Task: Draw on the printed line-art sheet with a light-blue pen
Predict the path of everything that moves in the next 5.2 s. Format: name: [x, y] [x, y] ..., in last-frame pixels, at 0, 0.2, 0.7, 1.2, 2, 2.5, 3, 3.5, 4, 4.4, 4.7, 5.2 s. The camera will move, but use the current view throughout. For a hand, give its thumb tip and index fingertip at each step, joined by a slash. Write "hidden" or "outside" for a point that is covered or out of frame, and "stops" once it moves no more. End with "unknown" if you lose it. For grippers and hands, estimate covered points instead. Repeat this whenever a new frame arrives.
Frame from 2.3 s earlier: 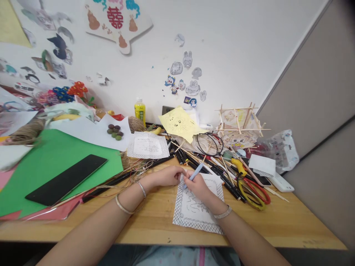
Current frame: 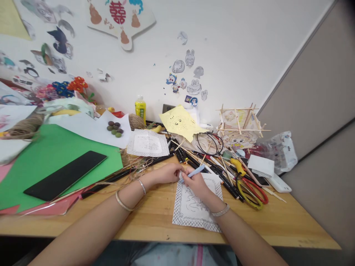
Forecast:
light-blue pen: [195, 172] [195, 172] [195, 171] [195, 171] [197, 170] [195, 172] [195, 173] [194, 171] [195, 170] [198, 169] [215, 168] [208, 168]
line-art sheet with partly crosshatched border: [197, 202] [197, 202] [197, 202] [197, 202] [199, 203] [198, 202] [198, 201] [199, 201] [199, 201] [199, 202] [198, 198] [191, 193]
left hand: [177, 178]/[183, 178] [177, 177]/[183, 178] [177, 178]/[182, 178] [176, 178]/[182, 178] [176, 180]/[181, 180] [176, 179]/[183, 179] [176, 178]/[184, 179] [176, 178]/[183, 178] [176, 179]/[182, 179] [178, 179]/[186, 174] [182, 175]/[187, 165] [185, 162]/[184, 153]
right hand: [182, 173]/[187, 180] [182, 174]/[187, 180] [183, 174]/[188, 180] [184, 175]/[188, 180] [183, 173]/[188, 179] [181, 174]/[186, 180] [182, 174]/[187, 180] [183, 174]/[188, 180] [183, 174]/[188, 180] [185, 172]/[190, 177] [201, 160]/[200, 164] [198, 163]/[196, 164]

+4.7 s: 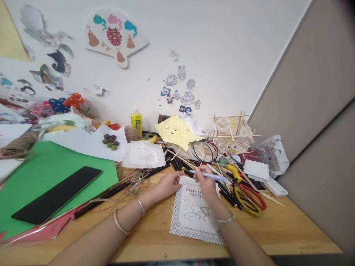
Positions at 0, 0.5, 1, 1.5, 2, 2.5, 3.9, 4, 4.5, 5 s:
light-blue pen: [211, 176] [205, 176] [223, 173] [223, 173] [221, 173] [212, 174] [207, 178] stops
line-art sheet with partly crosshatched border: [197, 209] [189, 204] [193, 177] [191, 172] [186, 176] [180, 165] [187, 187] stops
line-art sheet with crosshatched border: [144, 155] [144, 155] [144, 155] [144, 155] [144, 155] [144, 155] [142, 156] [143, 156] [144, 154] [141, 148]
left hand: [180, 185]/[184, 175] [181, 172]/[180, 163] [183, 182]/[186, 175] [180, 170]/[180, 170] [177, 167]/[176, 172] [170, 161]/[172, 160] [151, 164]/[151, 159] [152, 164]/[153, 161] [155, 165]/[154, 161] [151, 154]/[150, 156]
right hand: [197, 169]/[196, 173] [194, 172]/[192, 173] [214, 161]/[211, 162] [212, 161]/[210, 162] [205, 164]/[203, 162] [201, 166]/[197, 167] [201, 169]/[200, 173] stops

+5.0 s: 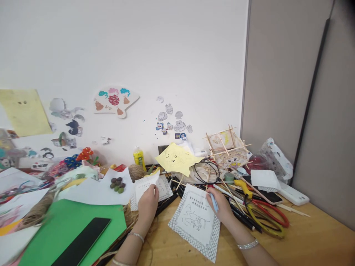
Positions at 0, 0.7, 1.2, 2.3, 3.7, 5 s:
light-blue pen: [214, 202] [214, 202] [214, 203] [213, 204] [216, 198] [222, 195]
line-art sheet with partly crosshatched border: [196, 220] [198, 222] [198, 222] [195, 222] [195, 222] [191, 196]
line-art sheet with crosshatched border: [146, 185] [177, 202] [176, 201] [136, 175] [142, 199] [142, 199]
left hand: [157, 189]/[157, 191] [194, 228]/[195, 206] [190, 220]/[193, 206] [132, 183]/[134, 181] [182, 210]/[184, 205] [180, 203]/[178, 204]
right hand: [208, 193]/[206, 197] [208, 195]/[206, 198] [208, 196]/[206, 198] [207, 196]/[205, 199] [208, 196]/[206, 196] [210, 189]/[210, 190]

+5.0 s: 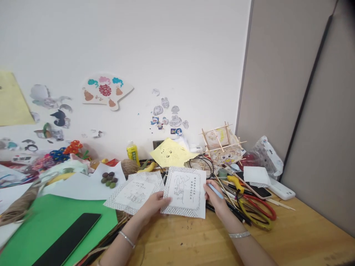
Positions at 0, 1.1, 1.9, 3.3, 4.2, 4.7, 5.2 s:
light-blue pen: [215, 191] [218, 188] [214, 189] [212, 212] stops
line-art sheet with partly crosshatched border: [185, 192] [196, 233] [176, 231] stops
left hand: [173, 198]/[171, 200] [174, 209]/[172, 193] [186, 225]/[189, 208] [191, 234]/[195, 212] unknown
right hand: [204, 185]/[204, 186] [206, 179]/[204, 181] [201, 185]/[198, 196] [197, 216]/[206, 227] [200, 218]/[206, 226] [198, 216]/[207, 225] [197, 217]/[207, 229]

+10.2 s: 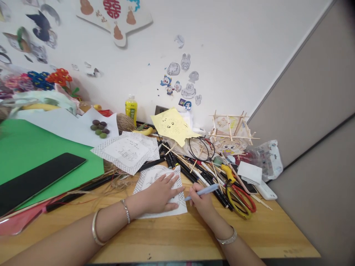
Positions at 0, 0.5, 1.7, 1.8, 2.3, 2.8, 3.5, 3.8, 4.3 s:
light-blue pen: [204, 191] [201, 193] [201, 193] [201, 193] [203, 192] [201, 194] [218, 183] [217, 182] [218, 188]
line-art sheet with partly crosshatched border: [160, 192] [160, 192] [160, 192] [160, 192] [160, 192] [160, 193] [158, 195] [155, 209] [165, 196]
left hand: [177, 208]/[184, 189] [178, 207]/[185, 190] [177, 207]/[184, 190] [178, 208]/[184, 190] [177, 207]/[185, 190] [177, 207]/[184, 191] [166, 184]/[167, 173] [167, 186]/[162, 177] [164, 172]/[167, 164]
right hand: [189, 188]/[194, 199] [186, 191]/[191, 202] [187, 192]/[192, 203] [187, 192]/[193, 202] [190, 189]/[196, 199] [188, 192]/[194, 202] [207, 174]/[205, 182] [208, 173]/[205, 180] [209, 172]/[206, 174]

